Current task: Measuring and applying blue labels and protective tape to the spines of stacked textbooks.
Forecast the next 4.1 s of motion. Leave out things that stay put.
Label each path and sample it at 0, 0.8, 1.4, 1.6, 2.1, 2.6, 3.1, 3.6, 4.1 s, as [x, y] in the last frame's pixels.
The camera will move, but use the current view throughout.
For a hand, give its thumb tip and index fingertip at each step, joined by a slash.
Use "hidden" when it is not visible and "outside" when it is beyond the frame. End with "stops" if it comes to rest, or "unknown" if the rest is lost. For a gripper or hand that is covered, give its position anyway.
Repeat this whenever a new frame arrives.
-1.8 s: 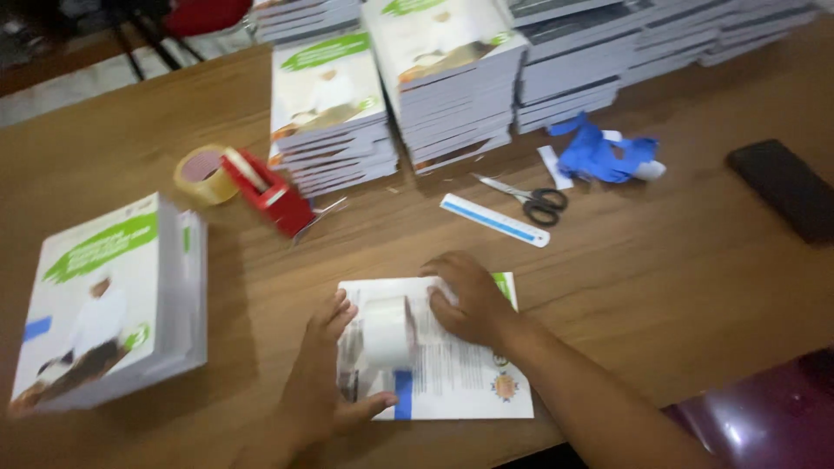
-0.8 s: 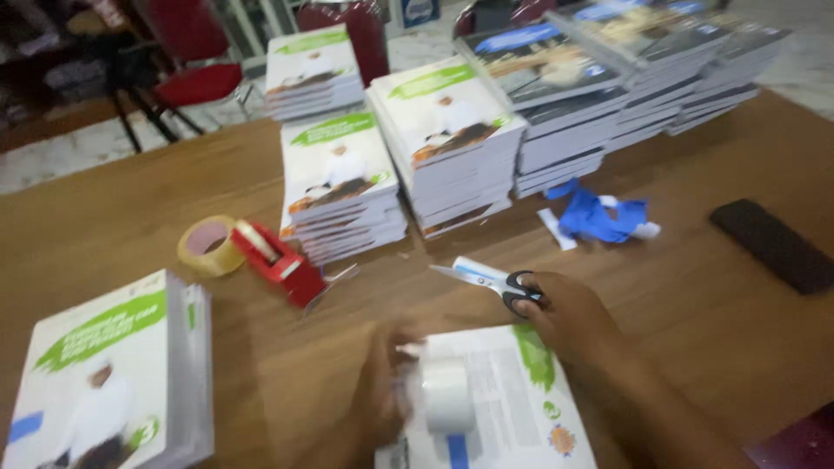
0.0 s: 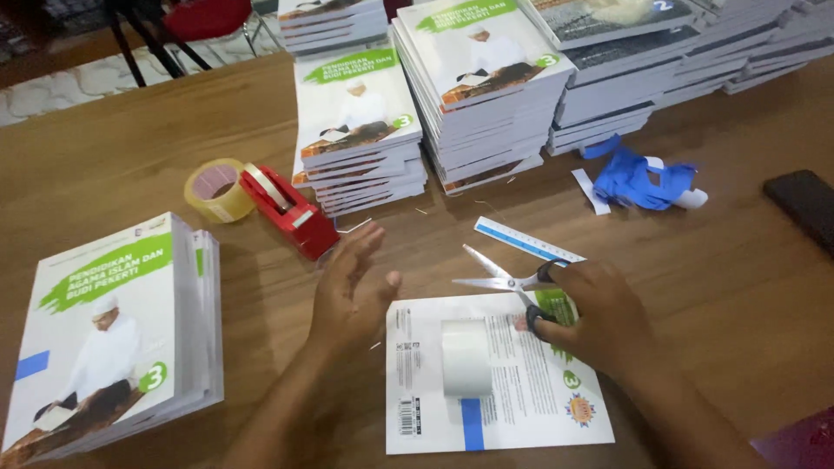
black-handled scissors: [519, 284] [478, 295] [598, 336] [583, 402] [573, 448] [567, 414] [537, 388] [522, 388] [527, 386]
left hand: [392, 277]/[379, 231] [428, 295]/[414, 257] [436, 406]/[443, 303] [463, 410]/[469, 320] [463, 398]/[451, 321] [462, 372]/[449, 315] stops
right hand: [535, 320]/[546, 275] [501, 310]/[517, 277] [578, 363]/[583, 331] [571, 434]/[572, 381] outside/[581, 434] [598, 456]/[602, 415] [563, 433]/[578, 390] [553, 432]/[571, 390] [551, 431]/[566, 386]

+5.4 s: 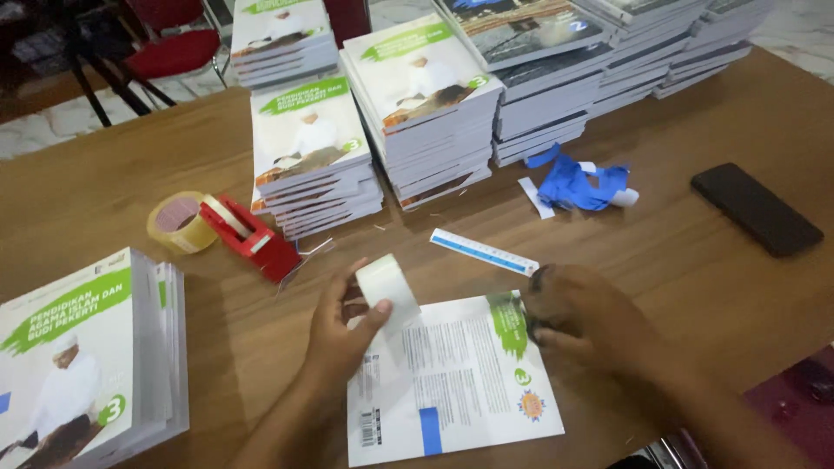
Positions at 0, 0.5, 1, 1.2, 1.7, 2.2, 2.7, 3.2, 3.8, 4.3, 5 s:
black-handled scissors: [534, 300] [562, 240] [531, 197] [519, 198] [528, 189] stops
clear tape roll: [383, 292] [497, 212] [516, 202] stops
green and white textbook with blue label: [451, 378] [451, 378] [451, 378] [451, 378] [440, 371] [437, 371] [435, 372] [437, 370] [432, 375] [428, 372] [280, 273]
left hand: [388, 306]/[370, 264] [514, 232]/[488, 171] [508, 228]/[473, 174] [447, 300]/[426, 254] [412, 454]/[379, 383] [427, 458]/[385, 402] [393, 392]/[370, 406] [386, 396]/[375, 408] [406, 393]/[394, 390] [454, 455]/[423, 399] [209, 357]/[225, 355]
right hand: [530, 335]/[534, 296] [571, 264]/[584, 244] [554, 207]/[550, 211] [543, 213]/[541, 209] [475, 398]/[467, 371] [433, 402]/[429, 402] [439, 399]/[442, 400] [426, 383]/[455, 400] [446, 372]/[473, 395] [497, 350]/[495, 361] [406, 448]/[355, 454]

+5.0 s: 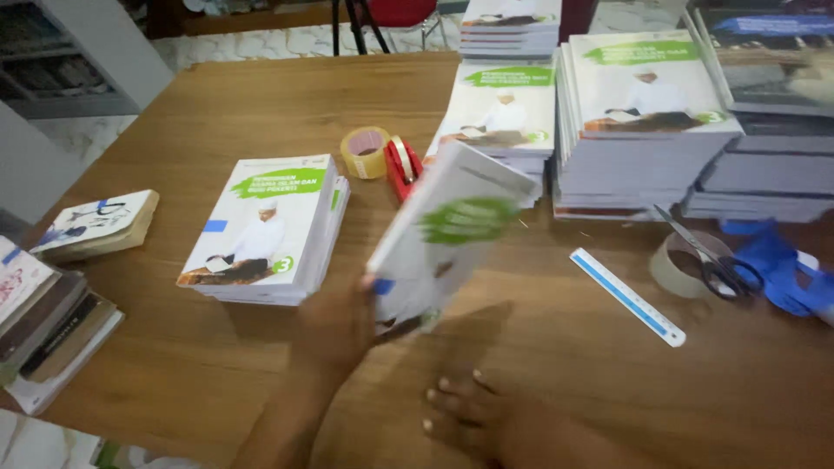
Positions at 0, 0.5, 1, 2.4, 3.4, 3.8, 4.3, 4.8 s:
green and white textbook with blue label: [443, 241] [399, 243] [448, 254] [266, 225] [267, 233] [266, 227] [261, 231] [268, 229]
left hand: [366, 282]/[374, 286] [319, 282]/[341, 285] [371, 265]/[378, 290] [190, 288]/[199, 268] [175, 301]/[214, 274] [168, 299]/[205, 267] [164, 304]/[197, 269] [186, 290]/[201, 264]
right hand: [473, 444]/[430, 420] [475, 266]/[471, 241] [491, 278]/[488, 289] [293, 276]/[322, 216] [295, 300]/[309, 235] [299, 292]/[299, 243] [299, 294]/[295, 251] [294, 307]/[297, 259]

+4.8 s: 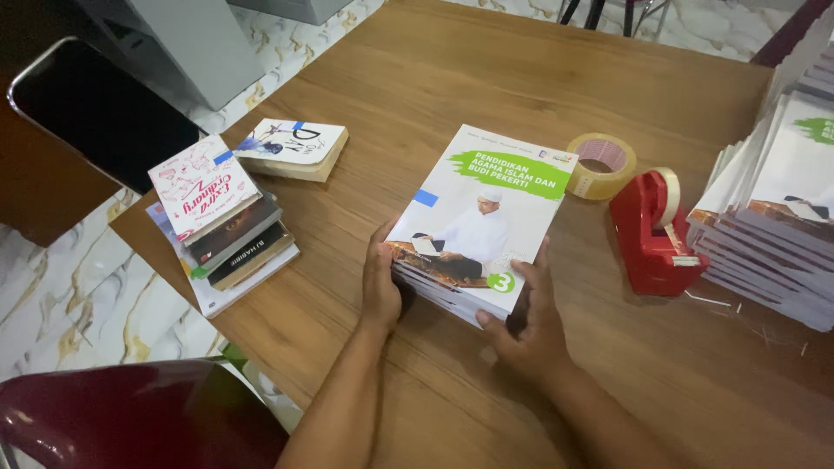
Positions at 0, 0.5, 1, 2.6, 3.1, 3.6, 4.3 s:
green and white textbook with blue label: [482, 215] [469, 198] stops
green and white textbook: outside outside outside [656, 442] outside [663, 436] [612, 386]
left hand: [382, 245]/[398, 220] [403, 295]/[362, 244] [705, 465]/[714, 403] outside/[645, 468] outside/[556, 444] outside outside
right hand: [482, 316]/[512, 269] [537, 374]/[577, 317] outside/[777, 440] outside outside outside outside

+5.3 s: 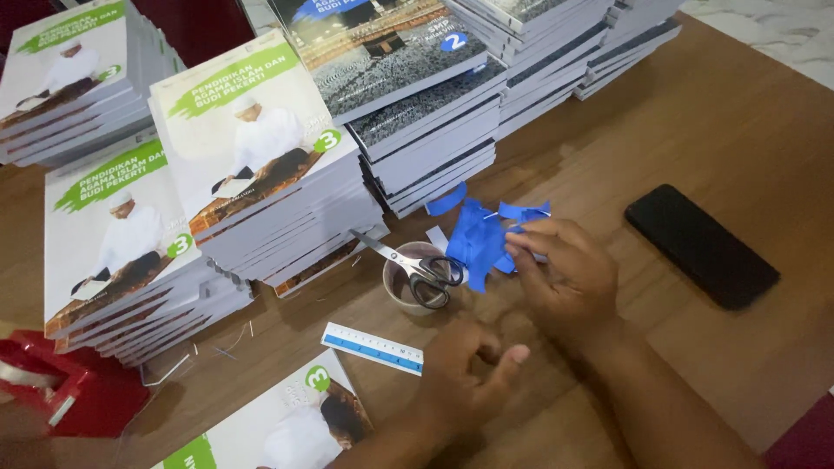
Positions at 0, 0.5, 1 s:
blue label strip: [481, 261] [481, 309] [405, 317]
left hand: [520, 351]/[497, 360] [468, 312]/[457, 312] [418, 344]/[399, 306]
right hand: [513, 243]/[511, 241] [494, 280]/[502, 234] [465, 288]/[463, 266]

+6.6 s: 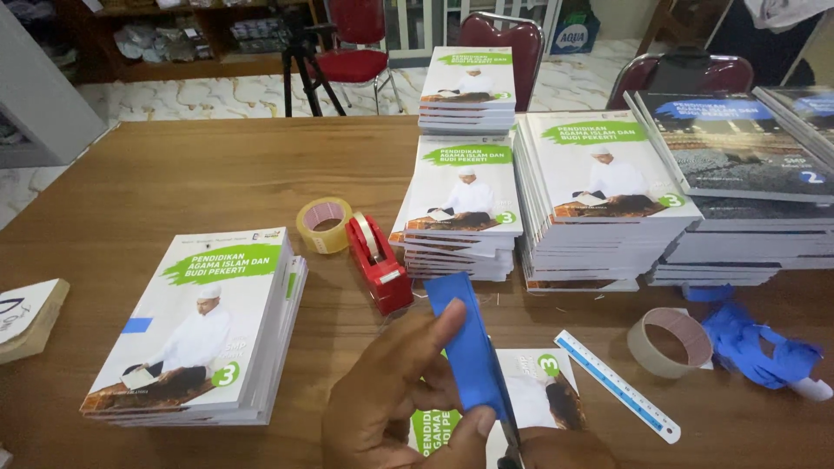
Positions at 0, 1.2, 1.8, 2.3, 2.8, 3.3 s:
black-handled scissors: [511, 436] [512, 425] [519, 425] [522, 425] [528, 421] [533, 425]
blue label strip: [467, 345] [484, 354] [487, 367] [504, 377] [508, 376] [515, 377]
left hand: [495, 408]/[454, 310] [500, 413]/[474, 316] [495, 425]/[483, 334] [507, 429]/[509, 354] [501, 422]/[518, 352] [517, 428]/[525, 356]
right hand: [496, 421]/[489, 428] [350, 145]/[325, 184] unknown

